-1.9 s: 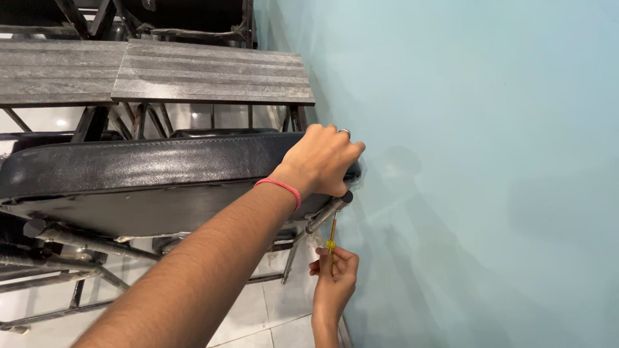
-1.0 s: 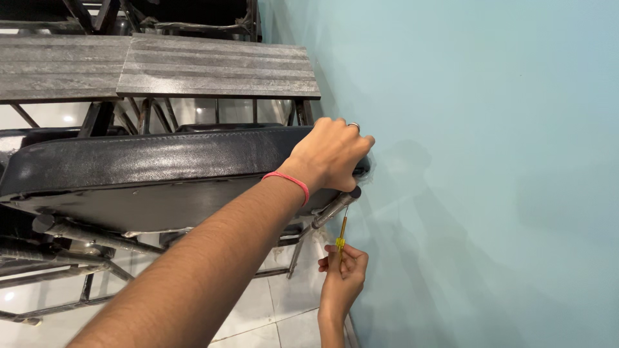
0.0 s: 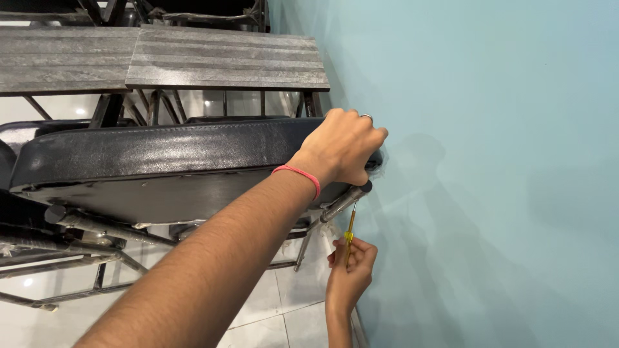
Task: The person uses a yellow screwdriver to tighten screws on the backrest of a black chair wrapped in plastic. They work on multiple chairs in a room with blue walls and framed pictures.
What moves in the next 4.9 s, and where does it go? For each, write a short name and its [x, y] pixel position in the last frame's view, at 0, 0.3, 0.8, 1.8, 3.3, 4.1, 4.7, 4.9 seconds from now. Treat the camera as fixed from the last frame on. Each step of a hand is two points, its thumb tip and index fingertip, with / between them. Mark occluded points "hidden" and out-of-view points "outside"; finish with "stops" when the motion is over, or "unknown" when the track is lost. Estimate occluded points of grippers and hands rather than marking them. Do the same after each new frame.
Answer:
right hand: [343, 238]/[348, 242] [347, 237]/[349, 244] [360, 233]/[344, 234] [358, 227]/[344, 243] [343, 241]/[325, 244] [342, 243]/[327, 247] [344, 236]/[336, 251] [344, 238]/[338, 251]

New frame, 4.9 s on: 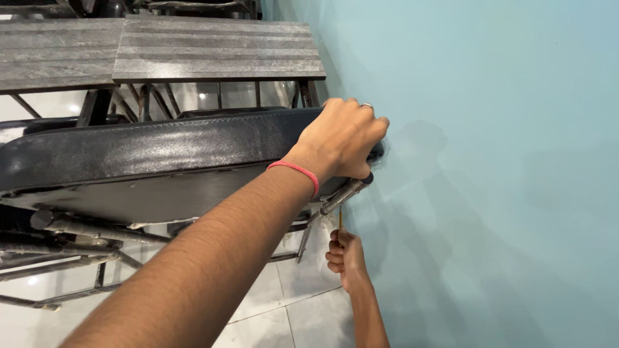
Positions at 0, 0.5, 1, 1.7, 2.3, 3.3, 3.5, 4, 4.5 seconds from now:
yellow screwdriver: [340, 230] [344, 226] [333, 265] [315, 326] [10, 330] [14, 298] [12, 294] [25, 292] [9, 293]
left hand: [356, 160]/[362, 139] [356, 159]/[363, 137] [351, 163]/[358, 143] [364, 237]/[357, 175] [16, 330]/[55, 322] [5, 295]/[36, 314] [6, 296]/[39, 318] [21, 291]/[51, 322] [11, 292]/[32, 331]
right hand: [343, 228]/[337, 240] [342, 229]/[341, 239] [276, 272]/[277, 277] [306, 330]/[310, 312] outside outside/[27, 144] outside/[34, 149] outside/[24, 151] outside/[22, 152]

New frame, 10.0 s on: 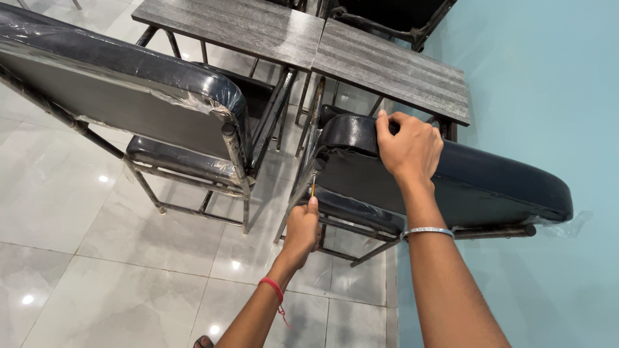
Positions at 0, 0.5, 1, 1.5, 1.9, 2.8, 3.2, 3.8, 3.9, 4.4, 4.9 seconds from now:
yellow screwdriver: [313, 195] [309, 195] [310, 193] [309, 203] [309, 203] [311, 196] [251, 249] [301, 210] stops
left hand: [312, 198]/[312, 224] [308, 199]/[309, 223] [307, 192]/[305, 216] [301, 195]/[301, 215] [301, 195]/[299, 216] [305, 190]/[301, 210] [248, 240]/[246, 261] [302, 213]/[305, 225] [303, 213]/[306, 225] [296, 206]/[304, 220] [297, 207]/[302, 220]

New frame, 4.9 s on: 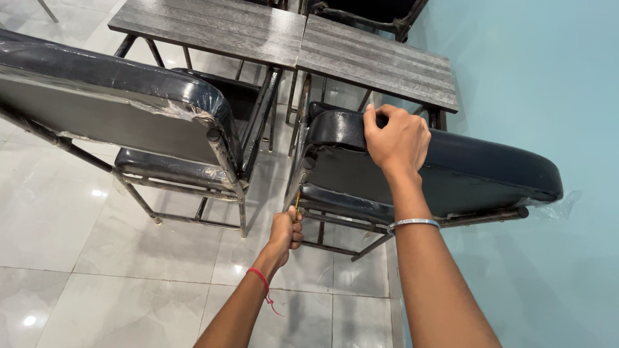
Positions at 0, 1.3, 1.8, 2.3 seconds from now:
yellow screwdriver: [296, 208] [267, 217] [363, 60] [363, 80]
left hand: [291, 206]/[298, 219] [275, 222]/[264, 225] [361, 74]/[355, 69] [366, 91]/[357, 95]
right hand: [369, 105]/[377, 113] [369, 100]/[378, 108] [372, 106]/[378, 112] [424, 87]/[415, 81]

